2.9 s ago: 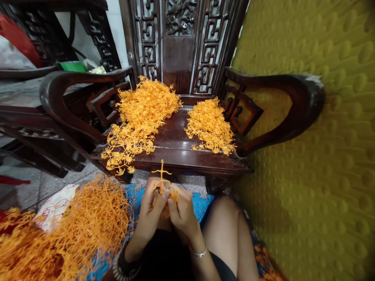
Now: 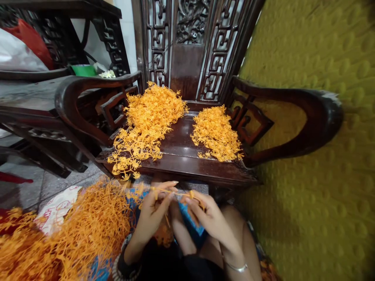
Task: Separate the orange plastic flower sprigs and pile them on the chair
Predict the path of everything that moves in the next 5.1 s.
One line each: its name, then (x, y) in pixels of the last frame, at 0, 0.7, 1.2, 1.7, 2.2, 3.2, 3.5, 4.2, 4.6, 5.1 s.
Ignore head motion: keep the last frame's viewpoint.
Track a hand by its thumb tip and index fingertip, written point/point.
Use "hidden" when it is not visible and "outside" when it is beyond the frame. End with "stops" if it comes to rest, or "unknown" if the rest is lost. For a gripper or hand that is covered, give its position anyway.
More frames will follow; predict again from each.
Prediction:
orange plastic flower sprig: (167, 199) (170, 213) (169, 218) (158, 210) (172, 227) (190, 188) (188, 190) (185, 194) (186, 195) (187, 205)
left hand: (173, 195)/(175, 186) (164, 221)/(164, 220) (146, 220)/(148, 218) (147, 217)/(158, 216) (173, 231)/(160, 194) (195, 211)/(190, 194) (187, 193)/(186, 200) (187, 195)/(184, 203) (185, 199)/(185, 206) (185, 197)/(187, 204)
right hand: (185, 202)/(179, 205) (204, 203)/(199, 216) (224, 217)/(217, 226) (276, 270)/(242, 197) (183, 251)/(176, 236) (188, 199)/(188, 194) (186, 203)/(182, 189) (190, 198)/(189, 194) (195, 198)/(191, 206) (187, 209)/(190, 219)

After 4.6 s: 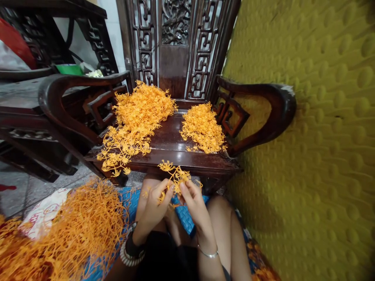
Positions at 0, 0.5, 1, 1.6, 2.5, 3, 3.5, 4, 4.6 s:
orange plastic flower sprig: (173, 182) (175, 191) (167, 191) (169, 186) (175, 188) (173, 203) (171, 208) (170, 203) (184, 236)
handful of orange plastic florets: hidden hidden (194, 194) (189, 185) (188, 185) (188, 192) (212, 191) (180, 193) hidden
left hand: (173, 186)/(174, 192) (173, 184)/(176, 191) (165, 182)/(162, 202) (173, 183)/(180, 187) (180, 192)/(183, 196) (177, 190)/(178, 197) (168, 184)/(166, 199) (172, 189)/(171, 195) (186, 205)/(184, 229)
right hand: (181, 182)/(178, 191) (173, 193)/(178, 204) (196, 185)/(193, 201) (188, 181)/(192, 180) (180, 181)/(186, 189) (178, 183)/(186, 202) (216, 174)/(208, 184) (170, 193)/(171, 181) (249, 180)/(236, 193)

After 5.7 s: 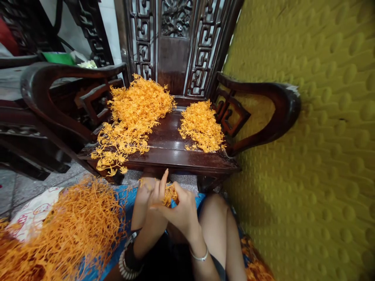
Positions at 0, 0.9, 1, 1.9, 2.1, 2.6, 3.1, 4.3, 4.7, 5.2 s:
orange plastic flower sprig: (167, 195) (178, 247) (178, 245) (173, 224) (169, 217) (172, 225) (192, 239) (202, 220) (180, 227) (170, 186)
handful of orange plastic florets: (174, 194) (203, 222) (204, 218) (186, 200) (185, 202) (205, 200) (219, 197) (234, 201) (234, 196) (206, 201)
right hand: (155, 198)/(171, 200) (206, 211)/(197, 227) (206, 207)/(196, 222) (185, 199)/(181, 206) (176, 191)/(179, 206) (199, 184)/(197, 203) (230, 187)/(218, 203) (248, 184)/(236, 202) (242, 182)/(235, 201) (188, 198)/(202, 211)

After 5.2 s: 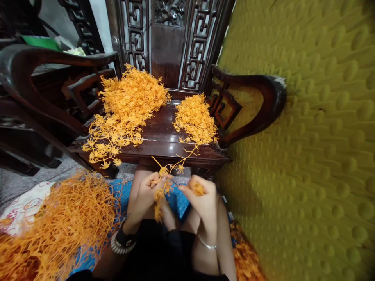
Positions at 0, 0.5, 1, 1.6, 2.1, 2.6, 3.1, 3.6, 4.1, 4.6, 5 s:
orange plastic flower sprig: (165, 176) (164, 177) (161, 178) (167, 184) (170, 181) (162, 176) (165, 177) (170, 175) (175, 195) (165, 203) (168, 200)
handful of orange plastic florets: (197, 188) (176, 185) (180, 179) (201, 179) (207, 181) (192, 182) (185, 173) (211, 173) (195, 175) (185, 176) (196, 182)
left hand: (166, 177)/(154, 187) (164, 175)/(162, 178) (156, 175)/(159, 170) (158, 176)/(150, 184) (151, 169)/(145, 177) (158, 170)/(152, 170) (144, 173)/(145, 180) (151, 176)/(154, 181) (171, 193)/(171, 170) (174, 188)/(175, 176) (170, 181)/(175, 192)
right hand: (181, 185)/(194, 197) (158, 184)/(174, 191) (163, 178)/(176, 183) (186, 170)/(197, 183) (194, 168)/(203, 185) (175, 179)/(189, 184) (175, 171)/(182, 174) (202, 165)/(208, 172) (187, 170)/(193, 178) (178, 172)/(184, 179) (178, 173)/(191, 185)

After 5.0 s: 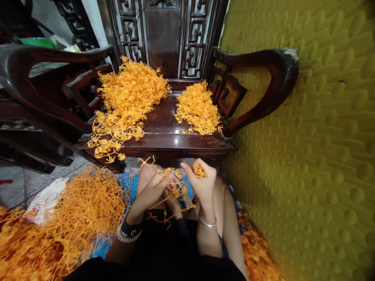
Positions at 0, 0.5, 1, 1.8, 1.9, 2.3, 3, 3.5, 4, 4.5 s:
orange plastic flower sprig: (172, 190) (167, 203) (176, 208) (164, 205) (161, 205) (156, 209) (158, 198) (160, 200) (109, 196) (154, 197)
handful of orange plastic florets: (199, 171) (177, 180) (203, 178) (174, 178) (170, 181) (220, 170) (181, 179) (186, 184) (280, 231) (195, 176)
left hand: (173, 172)/(178, 182) (169, 178)/(162, 192) (171, 180)/(167, 194) (168, 189)/(163, 195) (165, 191)/(159, 198) (150, 189)/(143, 204) (153, 176)/(152, 189) (156, 180)/(148, 195) (108, 175)/(107, 189) (132, 174)/(128, 192)
right hand: (180, 163)/(194, 175) (165, 178)/(161, 178) (210, 165)/(204, 169) (158, 185)/(174, 184) (159, 179)/(171, 185) (227, 167)/(216, 176) (183, 170)/(172, 176) (176, 185)/(184, 193) (293, 206)/(264, 199) (194, 174)/(187, 186)

